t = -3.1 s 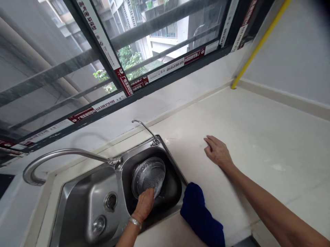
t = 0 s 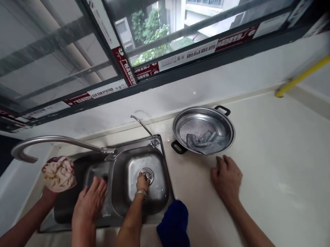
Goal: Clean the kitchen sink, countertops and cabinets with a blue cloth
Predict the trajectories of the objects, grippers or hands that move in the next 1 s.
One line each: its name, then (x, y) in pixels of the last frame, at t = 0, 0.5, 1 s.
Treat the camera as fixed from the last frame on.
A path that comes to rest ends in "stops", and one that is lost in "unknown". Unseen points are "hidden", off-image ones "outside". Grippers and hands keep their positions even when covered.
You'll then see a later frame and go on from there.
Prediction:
round metal drain strainer: hidden (146, 173) (134, 135)

